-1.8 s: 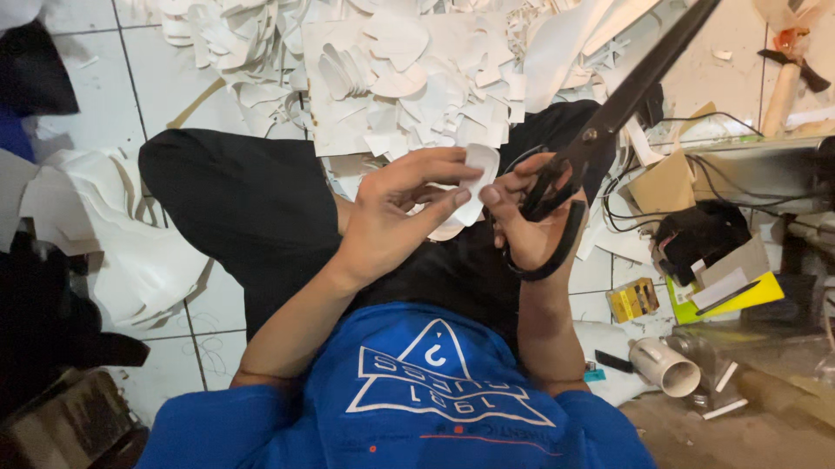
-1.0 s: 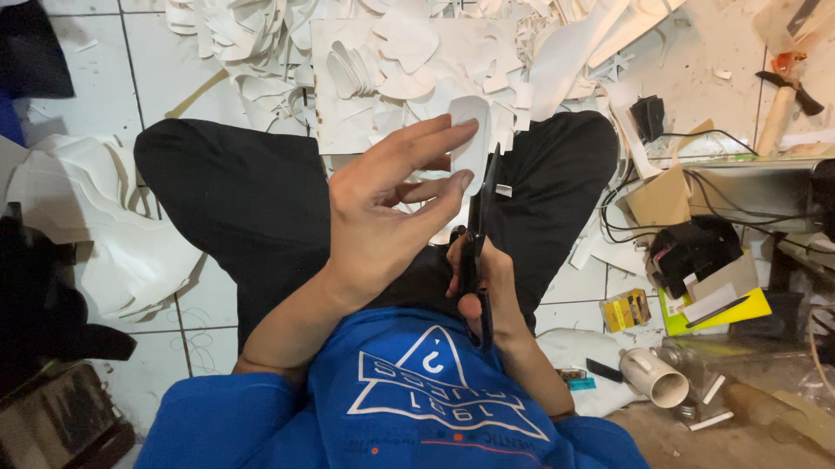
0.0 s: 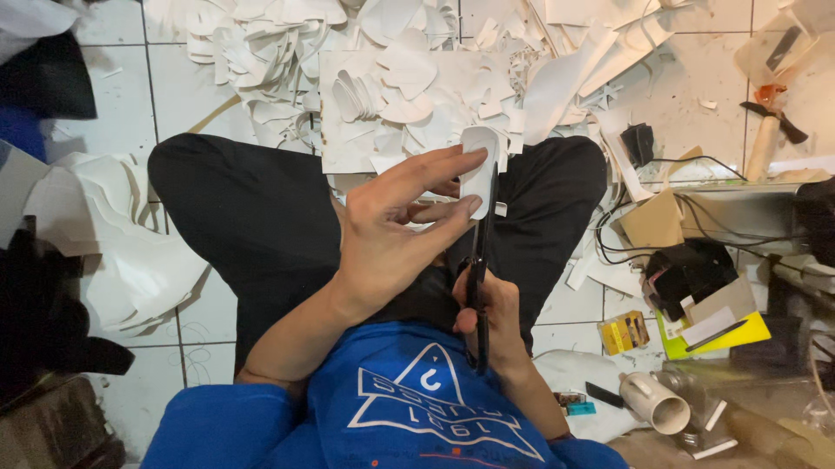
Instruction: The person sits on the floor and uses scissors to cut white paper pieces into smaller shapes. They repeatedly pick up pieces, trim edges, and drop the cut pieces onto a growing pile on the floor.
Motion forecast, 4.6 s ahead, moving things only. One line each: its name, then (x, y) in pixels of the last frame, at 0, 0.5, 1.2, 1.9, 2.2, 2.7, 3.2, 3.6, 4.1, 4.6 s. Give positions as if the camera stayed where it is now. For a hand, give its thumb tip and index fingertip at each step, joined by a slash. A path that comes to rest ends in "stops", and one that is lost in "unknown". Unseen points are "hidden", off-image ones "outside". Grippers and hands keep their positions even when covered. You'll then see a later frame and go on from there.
small rounded white paper piece: (479, 171) (488, 195) (492, 212) (473, 229) (468, 222) (445, 207) (444, 202) (443, 205) (436, 194) (448, 182)
left hand: (474, 205)/(474, 158) (479, 228)/(484, 182) (473, 239)/(493, 200) (482, 218)/(466, 226) (476, 209)/(470, 220) (467, 201)/(468, 207) (459, 214)/(409, 189) (457, 202)/(459, 193) (458, 194)/(446, 160) (462, 205)/(446, 193)
right hand: (472, 325)/(465, 304) (481, 319)/(467, 297) (490, 319)/(464, 290) (485, 326)/(472, 251) (491, 328)/(455, 293) (487, 334)/(458, 295) (488, 333)/(455, 294) (482, 329)/(448, 286) (481, 330)/(453, 298) (470, 329)/(445, 294)

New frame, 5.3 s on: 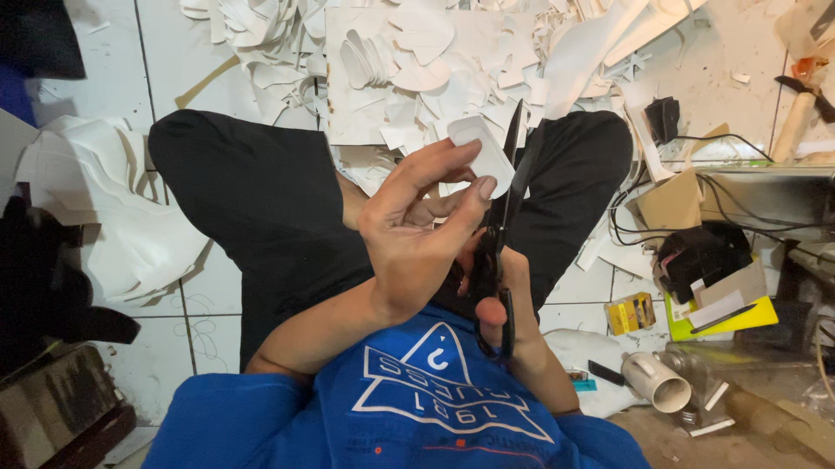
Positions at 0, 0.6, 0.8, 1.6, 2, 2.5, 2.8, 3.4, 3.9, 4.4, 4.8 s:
small rounded white paper piece: (483, 154) (497, 143) (497, 145) (508, 172) (503, 184) (501, 179) (479, 181) (468, 172) (468, 179) (466, 163) (373, 140)
left hand: (485, 188)/(468, 152) (486, 180)/(480, 135) (488, 181)/(481, 133) (493, 205)/(495, 158) (504, 179)/(496, 184) (498, 176)/(494, 181) (496, 174)/(492, 177) (495, 162)/(489, 169) (494, 179)/(486, 182) (483, 167)/(436, 186) (379, 158)/(375, 134)
right hand: (500, 323)/(463, 278) (493, 319)/(471, 287) (490, 313)/(472, 290) (503, 307)/(472, 270) (497, 306)/(469, 274) (508, 314)/(470, 271) (506, 319)/(475, 282) (506, 319)/(481, 294) (517, 323)/(474, 281) (512, 324)/(481, 300) (506, 289)/(486, 277)

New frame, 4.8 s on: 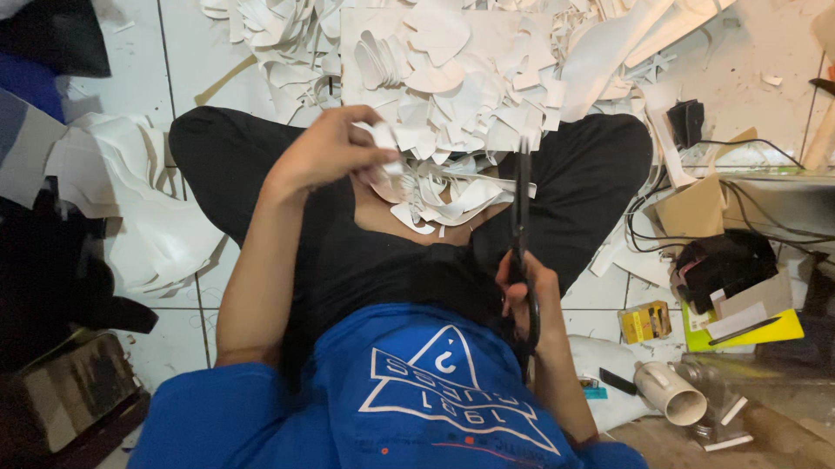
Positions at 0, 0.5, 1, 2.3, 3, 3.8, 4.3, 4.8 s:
large black scissors: (521, 241) (536, 218) (579, 215) (623, 146) (494, 239) (502, 238) (501, 240) (508, 244)
small rounded white paper piece: (386, 143) (365, 60) hidden hidden hidden hidden hidden hidden
wide white paper piece: (437, 30) (437, 30) (437, 30) (509, 139) (517, 140) (529, 146) (527, 145) (523, 174)
left hand: (391, 161)/(388, 137) (374, 75)/(343, 54) (422, 62)/(422, 55) (476, 165)/(482, 137) (486, 184)/(484, 144) (496, 182)/(496, 146) (498, 184)/(499, 140) (504, 209)/(508, 170)
right hand: (516, 297)/(496, 283) (528, 267)/(513, 268) (558, 237)/(584, 221) (525, 177)/(557, 171) (479, 303)/(461, 227) (488, 306)/(473, 270) (486, 310)/(479, 276) (500, 307)/(485, 276)

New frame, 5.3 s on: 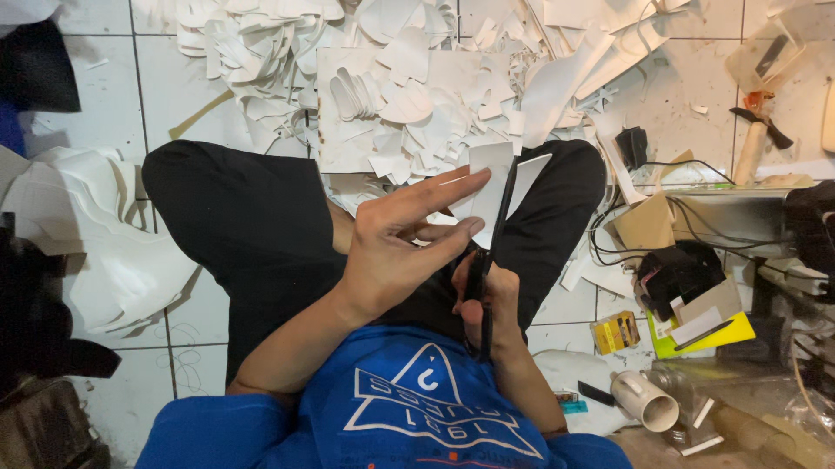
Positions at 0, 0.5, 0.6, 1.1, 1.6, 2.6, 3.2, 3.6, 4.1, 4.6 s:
wide white paper piece: (488, 193) (485, 211) (484, 209) (469, 191) (475, 177) (463, 171) (483, 158) (486, 158) (488, 180) (485, 184)
left hand: (475, 227)/(478, 180) (467, 237)/(480, 192) (466, 230)/(476, 177) (441, 203)/(435, 135) (481, 200)/(479, 173) (470, 195)/(411, 167) (465, 192)/(455, 161) (465, 191)/(459, 154) (472, 212)/(471, 177) (466, 210)/(474, 176)
right hand: (475, 314)/(464, 293) (492, 318)/(460, 286) (496, 319)/(466, 283) (496, 323)/(467, 294) (477, 324)/(449, 292) (480, 327)/(455, 298) (473, 335)/(454, 306) (467, 326)/(459, 312) (478, 320)/(454, 279) (479, 324)/(464, 295)

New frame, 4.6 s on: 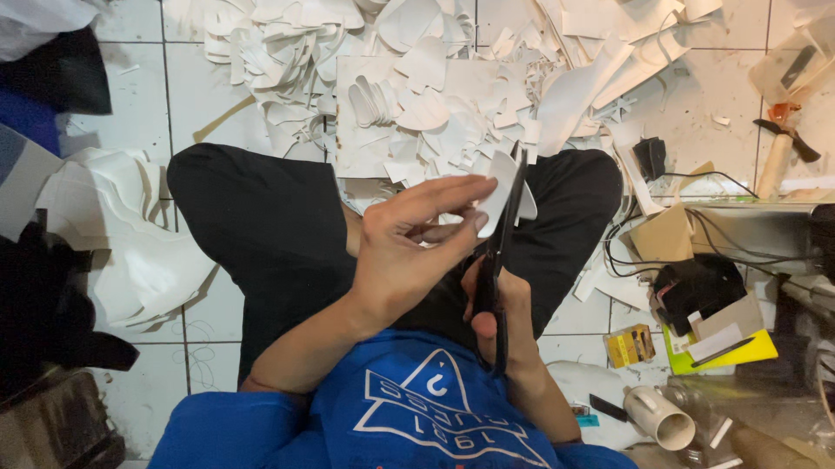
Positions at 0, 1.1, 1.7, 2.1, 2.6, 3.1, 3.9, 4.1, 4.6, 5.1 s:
large black scissors: (496, 258) (496, 261) (496, 261) (494, 268) (534, 262) (525, 250) (567, 253) (551, 249) (542, 266) (509, 282)
wide white paper piece: (500, 193) (472, 209) (462, 210) (452, 198) (367, 157) (358, 104) hidden hidden hidden hidden
tapered white paper piece: hidden hidden hidden hidden hidden hidden hidden hidden (461, 205) (489, 188)
left hand: (480, 218)/(488, 184) (487, 198)/(484, 204) (485, 206)/(478, 217) (480, 202)/(467, 207) (377, 167)/(378, 159) (366, 121)/(338, 96) (439, 247)/(429, 222) (446, 227)/(438, 217) (465, 195)/(454, 188) (489, 181)/(497, 179)
right hand: (490, 331)/(475, 302) (495, 341)/(470, 312) (507, 340)/(469, 311) (514, 340)/(484, 320) (531, 300)/(514, 307) (526, 285)/(506, 298) (536, 266)/(558, 265) (520, 264)/(541, 262) (519, 284)/(525, 278) (508, 338)/(479, 288)

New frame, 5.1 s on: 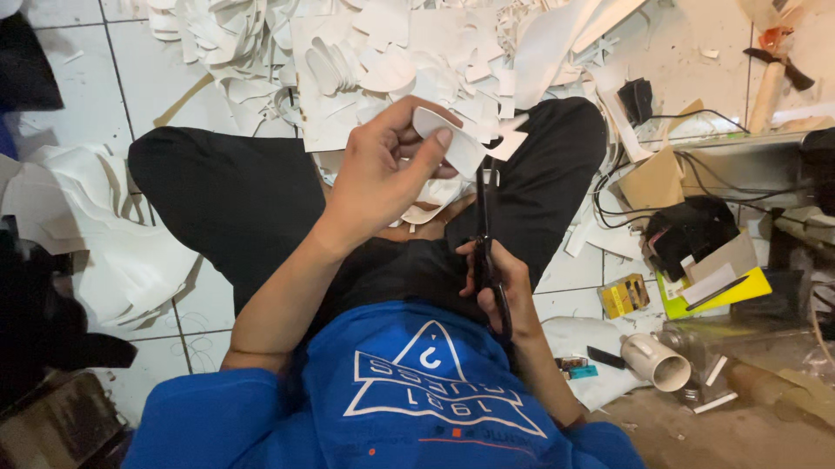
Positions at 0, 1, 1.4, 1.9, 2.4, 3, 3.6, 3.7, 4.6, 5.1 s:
large black scissors: (487, 241) (594, 133) (520, 151) (461, 221) (467, 227) (467, 230) (476, 222) stops
tapered white paper piece: (450, 141) (504, 180) (426, 149) (446, 122) (457, 132) (459, 128) (471, 156) (471, 158) (468, 193) (451, 166)
left hand: (448, 132)/(458, 130) (492, 205)/(481, 197) (432, 165)/(420, 129) (439, 164)/(427, 113) (453, 170)/(442, 124) (455, 166)/(447, 114) (464, 195)/(461, 140) (464, 197)/(461, 141) (476, 175)/(459, 196) (458, 159)/(456, 168)
right hand: (488, 297)/(459, 250) (503, 178)/(534, 159) (496, 217)/(480, 160) (456, 298)/(441, 253) (466, 307)/(447, 258) (461, 295)/(447, 263) (474, 291)/(453, 254) (473, 287)/(456, 255) (470, 293)/(444, 249) (479, 291)/(450, 260)

